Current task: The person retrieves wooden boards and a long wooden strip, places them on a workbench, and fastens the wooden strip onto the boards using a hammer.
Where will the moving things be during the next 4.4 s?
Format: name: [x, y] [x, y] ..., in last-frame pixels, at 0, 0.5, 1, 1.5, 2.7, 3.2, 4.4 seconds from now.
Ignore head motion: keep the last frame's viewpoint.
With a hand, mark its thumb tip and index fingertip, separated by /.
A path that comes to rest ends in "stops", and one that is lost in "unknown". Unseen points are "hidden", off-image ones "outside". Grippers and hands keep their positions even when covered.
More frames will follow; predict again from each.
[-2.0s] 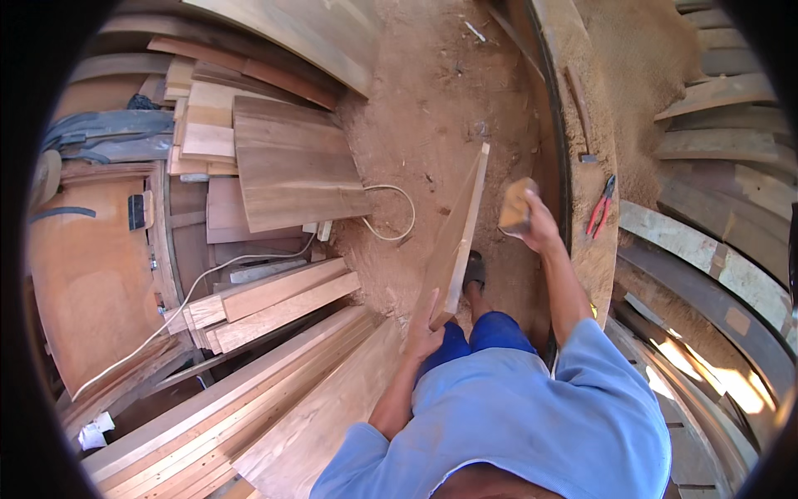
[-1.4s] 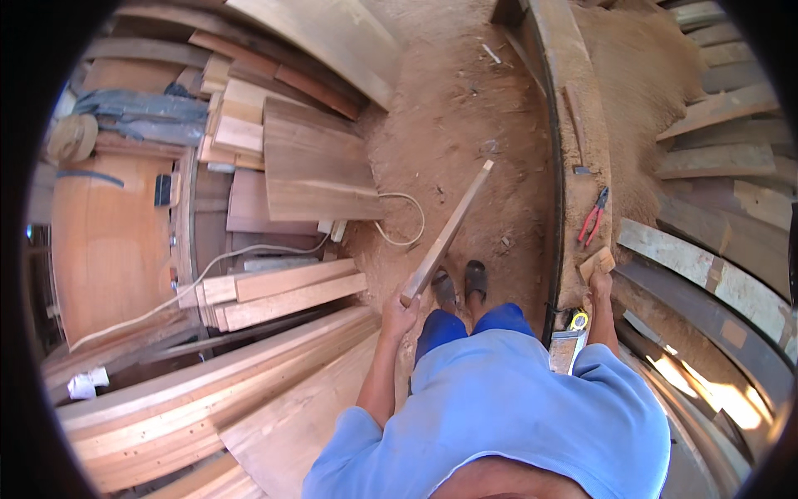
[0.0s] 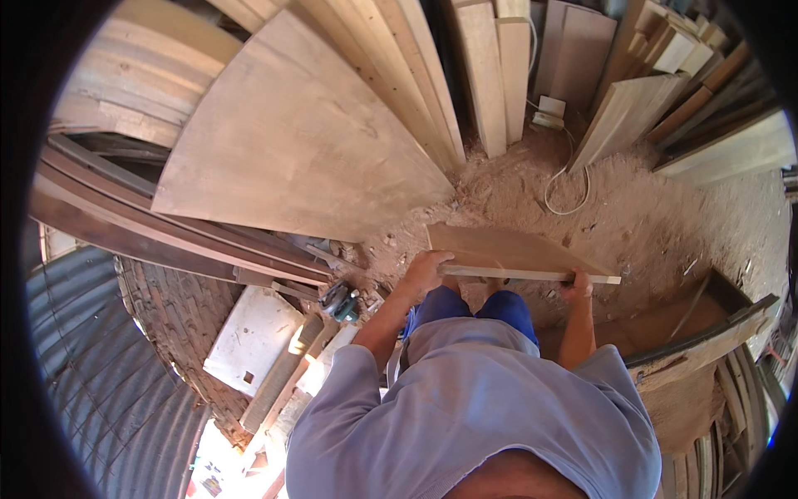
short light wooden board: [519, 253] [451, 247] [398, 224] [379, 192] stops
left hand: [442, 273]/[451, 257] [366, 298]/[366, 283] [335, 266]/[328, 264] [390, 276]/[389, 268] [439, 242]/[433, 247] [539, 203]/[532, 194] [597, 100]/[577, 74]
right hand: [573, 265]/[573, 265] [498, 235]/[501, 231] [403, 215]/[406, 219] [522, 247]/[527, 248] [577, 282]/[570, 286] [615, 261]/[610, 265] [655, 222]/[652, 227]

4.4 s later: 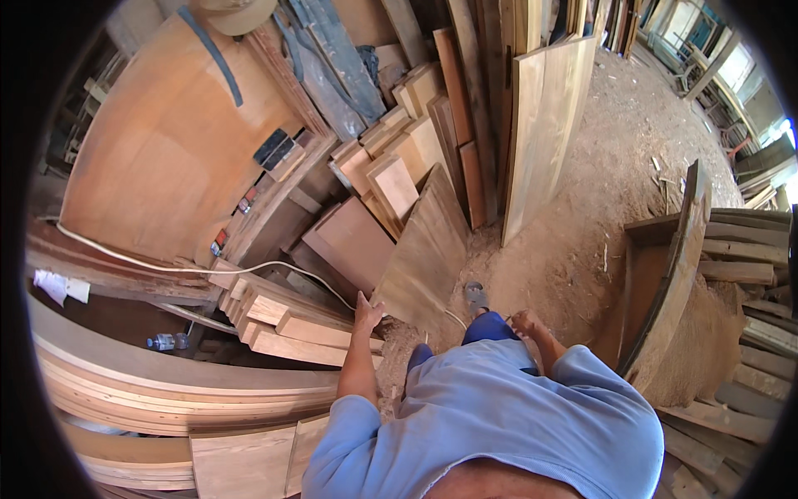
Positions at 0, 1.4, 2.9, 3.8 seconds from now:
short brown wooden board: [424, 256] [454, 261] [477, 270] [439, 334]
left hand: [383, 302]/[359, 291] [433, 335]/[421, 330] [460, 333]/[463, 330] [430, 430]/[436, 418]
right hand: [511, 322]/[512, 327] [526, 288]/[526, 282] [496, 212]/[496, 215] [456, 268]/[456, 269]

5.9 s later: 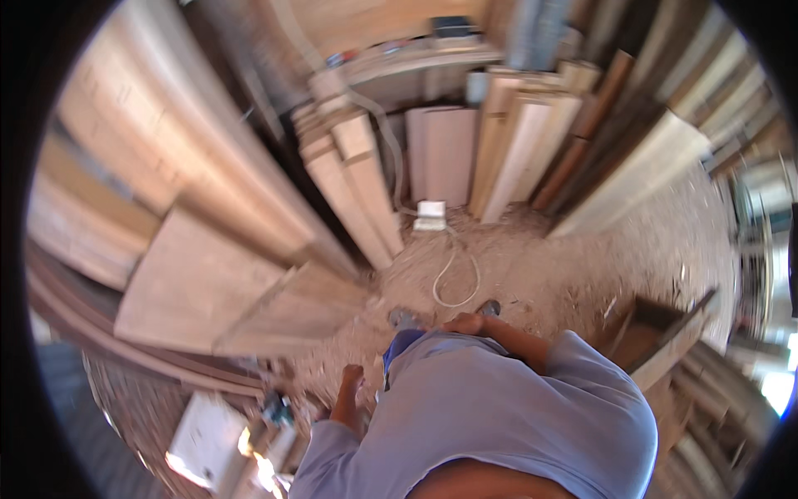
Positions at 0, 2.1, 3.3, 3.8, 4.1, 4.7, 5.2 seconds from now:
wooden-handled hammer: hidden hidden [572, 424] [572, 424] [577, 422] [521, 457] [431, 477]
left hand: [363, 368]/[363, 371] [384, 368]/[386, 364] [458, 410]/[460, 403] [518, 420]/[520, 418] [552, 418]/[560, 425] [516, 447]/[520, 448] [507, 460]/[507, 446]
right hand: [443, 332]/[447, 329] [372, 301]/[372, 300] outside [440, 455]/[437, 453] [452, 464]/[448, 462] [461, 447]/[455, 454] [425, 454]/[420, 451]

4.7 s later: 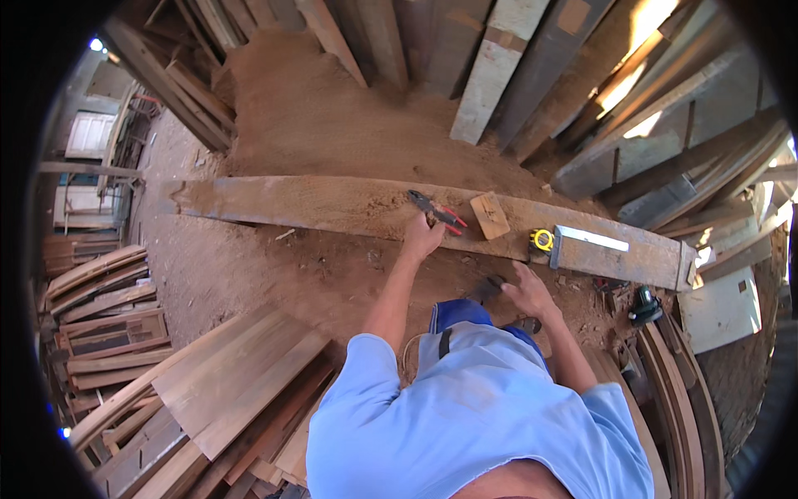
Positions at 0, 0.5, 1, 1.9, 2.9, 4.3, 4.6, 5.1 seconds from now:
small tan sanding block: [490, 216] [490, 216] [490, 216] [465, 211] [551, 227] [647, 255] stops
wooden-handled hammer: [439, 217] [560, 253] [604, 267] [585, 260] [592, 254] [658, 279] stops
red-handled pliers: [436, 212] [436, 212] [435, 215] [608, 275] [657, 265] stops
yellow tape measure: [541, 240] [541, 240] [541, 240] [541, 240] [541, 240] [585, 262] [579, 255] [618, 255]
left hand: [441, 226]/[436, 213] [458, 203]/[451, 217] [441, 213]/[420, 203] [484, 205]/[447, 186] [546, 238]/[533, 206] [564, 268]/[569, 235] [553, 266]/[560, 241] [592, 257]/[596, 228]
right hand: [506, 287]/[517, 263] [548, 288]/[551, 292] [576, 287]/[585, 285] [592, 283]/[592, 285] [563, 268]/[561, 274] [627, 261]/[622, 261] [613, 280]/[611, 278] [604, 312]/[597, 312]

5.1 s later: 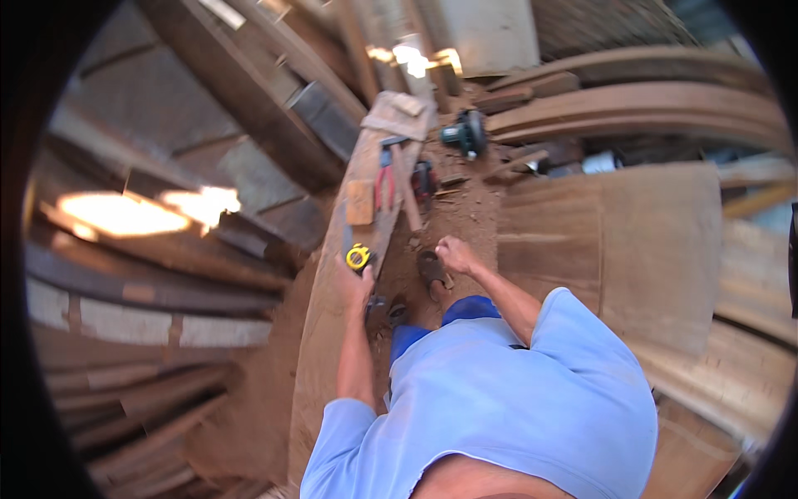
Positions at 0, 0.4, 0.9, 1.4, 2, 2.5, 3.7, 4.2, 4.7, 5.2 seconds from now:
left hand: [369, 267]/[340, 255] [362, 322]/[339, 301] [393, 327]/[394, 306] [422, 357]/[422, 349] [457, 411]/[454, 402] [481, 429]/[480, 423] outside outside outside outside
right hand: [439, 249]/[440, 251] [471, 336]/[471, 341] [461, 363]/[456, 366] [413, 407]/[410, 403] [402, 442]/[402, 443] [395, 448]/[392, 443] outside outside outside outside

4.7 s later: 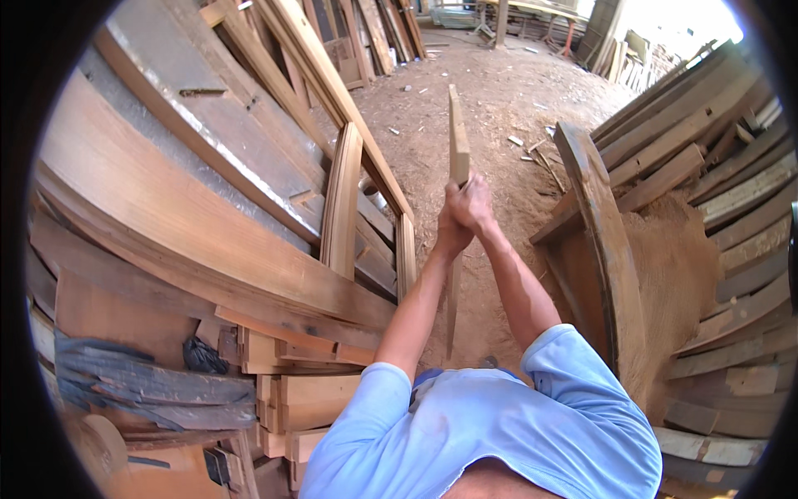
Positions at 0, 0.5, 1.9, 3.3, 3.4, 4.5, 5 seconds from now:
long pale wooden board: [456, 206] [463, 198] [466, 195] [511, 250] [512, 263] [531, 314] [542, 341]
left hand: [482, 208]/[474, 186] [495, 177]/[486, 159] [506, 190]/[499, 169] [549, 315]/[534, 274] [547, 349]/[540, 303] [519, 191]/[517, 184] [561, 252]/[559, 256]
right hand: [450, 184]/[465, 166] [470, 157]/[474, 153] [479, 167]/[483, 149] [537, 215]/[543, 230] [532, 222]/[544, 240] [589, 349]/[589, 346] [607, 376]/[613, 367]

